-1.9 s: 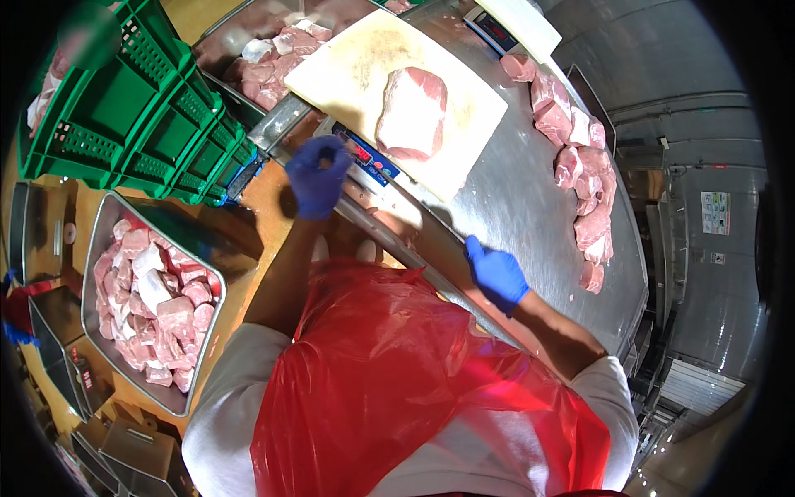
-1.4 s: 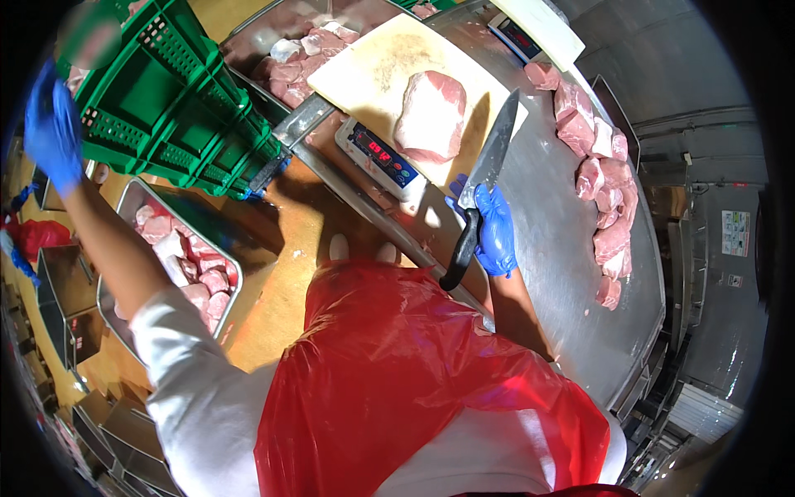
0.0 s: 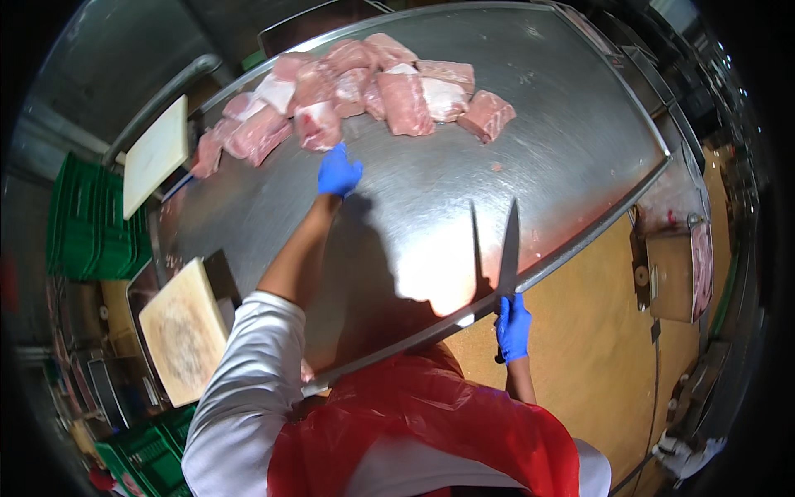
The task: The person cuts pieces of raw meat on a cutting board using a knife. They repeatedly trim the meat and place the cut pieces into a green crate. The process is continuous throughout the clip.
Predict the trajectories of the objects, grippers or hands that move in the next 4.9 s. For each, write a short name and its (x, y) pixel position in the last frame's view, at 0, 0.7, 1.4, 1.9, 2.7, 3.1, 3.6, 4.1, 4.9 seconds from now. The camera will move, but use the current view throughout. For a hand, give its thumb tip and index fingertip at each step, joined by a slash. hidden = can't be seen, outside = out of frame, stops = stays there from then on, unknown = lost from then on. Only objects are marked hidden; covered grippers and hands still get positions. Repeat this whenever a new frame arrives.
large black-handled knife: (509, 267) (527, 265) (336, 288) (176, 338) (172, 368) (219, 360) (211, 363) (251, 339) (191, 331)
long fat-capped pork loin chunk: (404, 102) (391, 175) (187, 356) (175, 362) (166, 382) stops
pink meat trimming: hidden hidden hidden hidden (193, 374) (194, 379) (196, 377) outside hidden
left hand: (362, 162)/(344, 145) (373, 169)/(382, 165) (185, 423)/(183, 417) (191, 375)/(171, 368) (189, 376)/(189, 378) (183, 383)/(186, 386) (192, 382)/(194, 387) outside (232, 389)/(213, 381)
right hand: (505, 299)/(505, 302) (521, 290)/(521, 294) (349, 307)/(357, 306) (207, 358)/(211, 347) (195, 375)/(192, 363) (243, 368)/(236, 356) (225, 371)/(227, 356) (269, 362)/(267, 351) (219, 339)/(209, 324)

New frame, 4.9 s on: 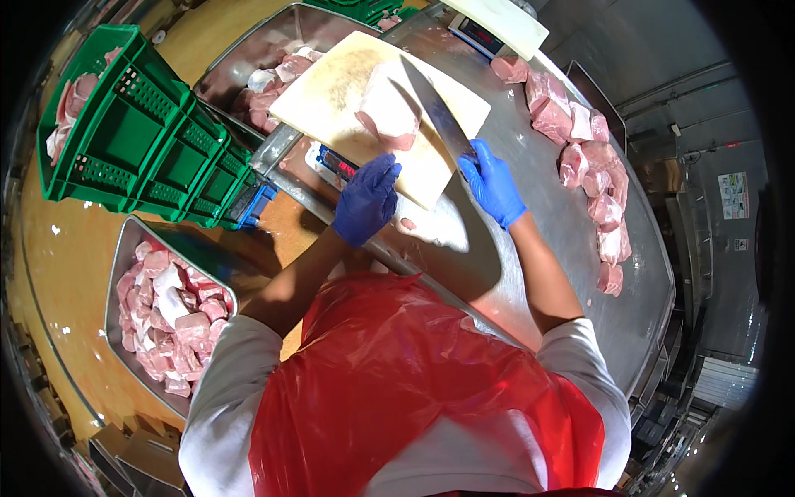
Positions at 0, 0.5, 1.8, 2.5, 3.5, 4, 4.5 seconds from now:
large black-handled knife: (447, 124) (375, 114) (350, 119) (495, 208) (456, 179) (363, 105) (487, 198)
long fat-capped pork loin chunk: (390, 107) (390, 107) (390, 107) (390, 107) (401, 122) (392, 121) (392, 121)
thin pork strip: hidden hidden hidden hidden hidden (381, 153) (363, 162)
left hand: (394, 188)/(397, 163) (380, 208)/(387, 187) (360, 166)/(360, 146) (65, 120)/(58, 119) (374, 160)/(371, 148) (377, 157)/(373, 154) (356, 170)/(348, 165)
right hand: (463, 163)/(468, 145) (410, 127)/(414, 119) (378, 150)/(379, 135) (492, 228)/(495, 232) (463, 223)/(471, 222) (385, 145)/(397, 136) (523, 217)/(521, 207)

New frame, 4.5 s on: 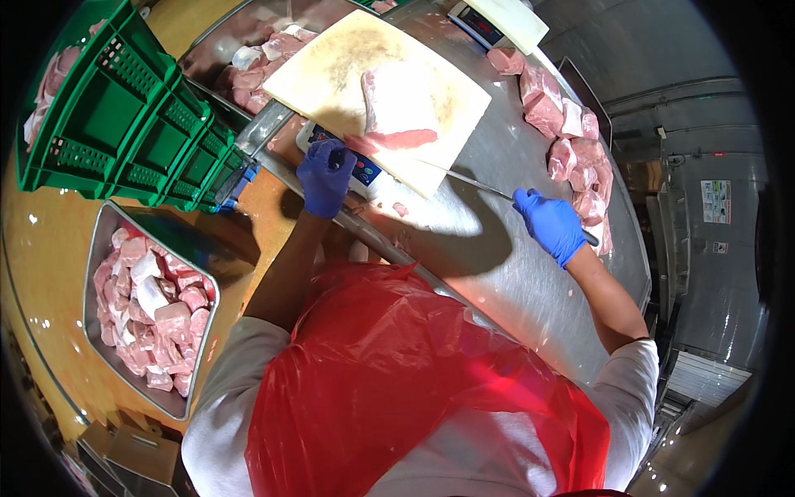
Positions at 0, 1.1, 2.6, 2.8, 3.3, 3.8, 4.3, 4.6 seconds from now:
large black-handled knife: (484, 189) (407, 108) (520, 297) (512, 317) (540, 293) (550, 210) (476, 212) (365, 88)
long fat-capped pork loin chunk: (399, 107) (366, 80) hidden hidden hidden hidden hidden hidden
pork chunk with white fat cap: (596, 242) (596, 242) (596, 242) (608, 224) (504, 201) (358, 69) (390, 84) (390, 84)
right hand: (519, 210)/(517, 200) (422, 83)/(409, 87) (513, 301)/(507, 299) (508, 315)/(502, 312) (533, 296)/(530, 293) (540, 221)/(535, 222) (468, 230)/(468, 231) (380, 128)/(389, 120)

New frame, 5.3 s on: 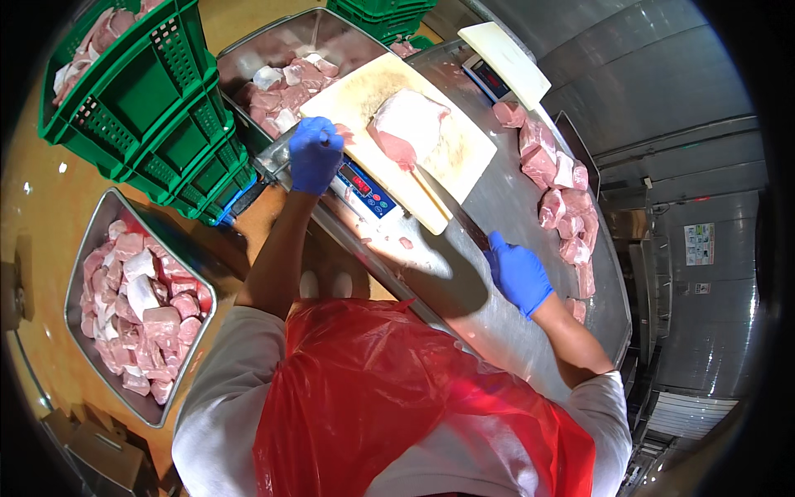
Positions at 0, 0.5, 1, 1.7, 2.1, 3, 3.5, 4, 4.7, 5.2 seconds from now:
large black-handled knife: (470, 226) (435, 178) (477, 210) (432, 143) (409, 140) (467, 192) (412, 149) (484, 246) (501, 257) (450, 182)
pork chunk with white fat cap: (407, 127) (407, 127) (407, 127) (407, 127) (407, 127) (407, 127) (407, 127) (407, 127) (446, 144) (444, 149)
small meat scrap: (342, 133) (354, 138) outside hidden hidden hidden hidden hidden hidden hidden
left hand: (343, 135)/(339, 138) (357, 134)/(354, 135) outside (405, 170)/(403, 140) (359, 185)/(360, 170) (420, 180)/(423, 169) (393, 160)/(394, 161) unknown
right hand: (490, 253)/(492, 245) (439, 213)/(442, 215) (472, 233)/(474, 232) (442, 180)/(450, 175) (431, 177)/(436, 166) (485, 226)/(491, 219) (438, 186)/(439, 177) (480, 270)/(486, 271) (488, 281)/(490, 284) (454, 224)/(461, 219)

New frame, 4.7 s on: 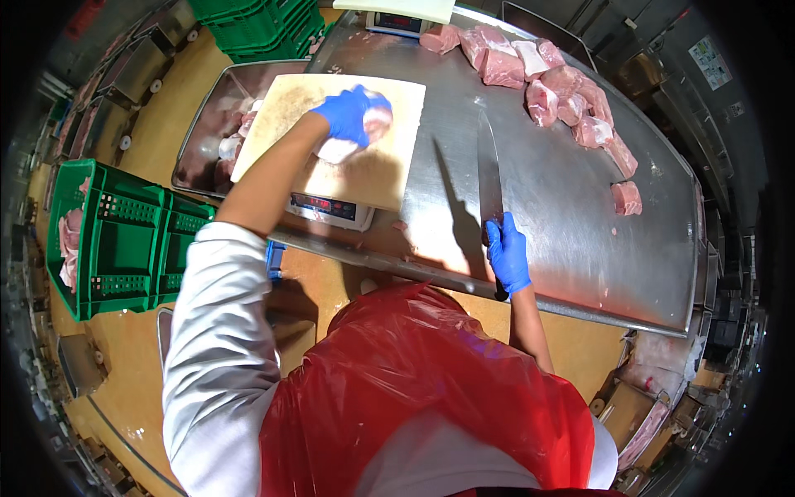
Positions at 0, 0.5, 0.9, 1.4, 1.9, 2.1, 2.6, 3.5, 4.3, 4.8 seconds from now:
large black-handled knife: (491, 193) (386, 156) (310, 143) (389, 185) (442, 190) (458, 175) (448, 145) (297, 148) (279, 131) (405, 200)
pork chunk with white fat cap: (356, 127) (330, 145) (326, 145) (326, 145) (326, 145) (326, 145) (330, 144) (314, 147) stops
small pork trimming: hidden hidden (329, 169) (327, 196) (225, 214) (44, 233) hidden hidden hidden hidden
pink pork slice: hidden hidden hidden hidden hidden hidden hidden (301, 168) (310, 170) (259, 199)
left hand: (368, 141)/(383, 116) (327, 165)/(319, 150) (338, 171)/(324, 165) (327, 207)/(313, 201) (216, 208)/(214, 207) (47, 236)/(44, 236) (361, 149)/(331, 124) (313, 173)/(300, 169) (311, 179)/(308, 188) (256, 200)/(260, 202)
right hand: (488, 225)/(494, 227) (413, 192)/(420, 183) (354, 170)/(355, 158) (442, 205)/(429, 190) (475, 200)/(471, 188) (481, 203)/(487, 193) (452, 180)/(460, 179) (342, 176)/(340, 163) (314, 168)/(321, 155) (444, 221)/(443, 206)

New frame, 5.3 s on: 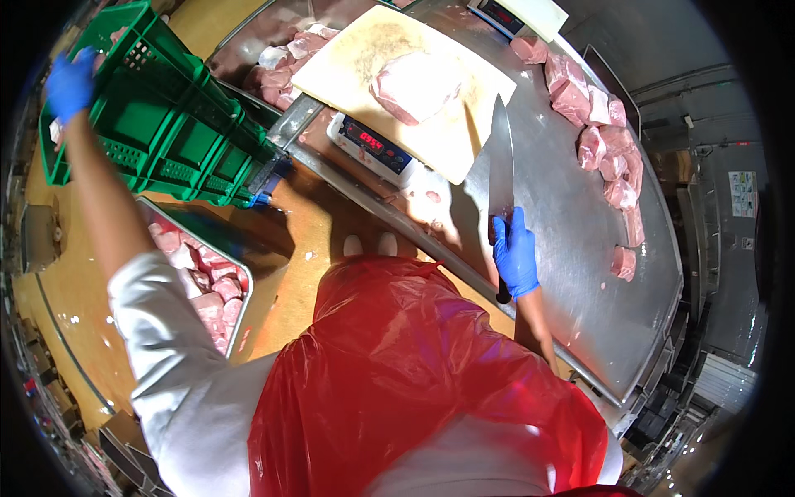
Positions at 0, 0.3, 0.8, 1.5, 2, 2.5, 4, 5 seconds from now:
large black-handled knife: (501, 186) (506, 156) (518, 192) (495, 49) (408, 107) (490, 127) (445, 98) (415, 110)
small pork sliver: hidden hidden hidden hidden hidden hidden (411, 118) (393, 124)
left hand: (91, 42)/(79, 42) (420, 100)/(405, 50) (351, 57)/(365, 37) (365, 117)/(367, 109) (341, 131)/(342, 118) (438, 135)/(436, 113) (424, 119)/(408, 104) (400, 129)/(387, 114)
right hand: (496, 218)/(505, 218) (501, 189)/(511, 189) (508, 216)/(515, 218) (489, 49)/(486, 48) (438, 137)/(440, 125) (495, 163)/(507, 160) (466, 147)/(475, 144) (451, 156)/(456, 143)

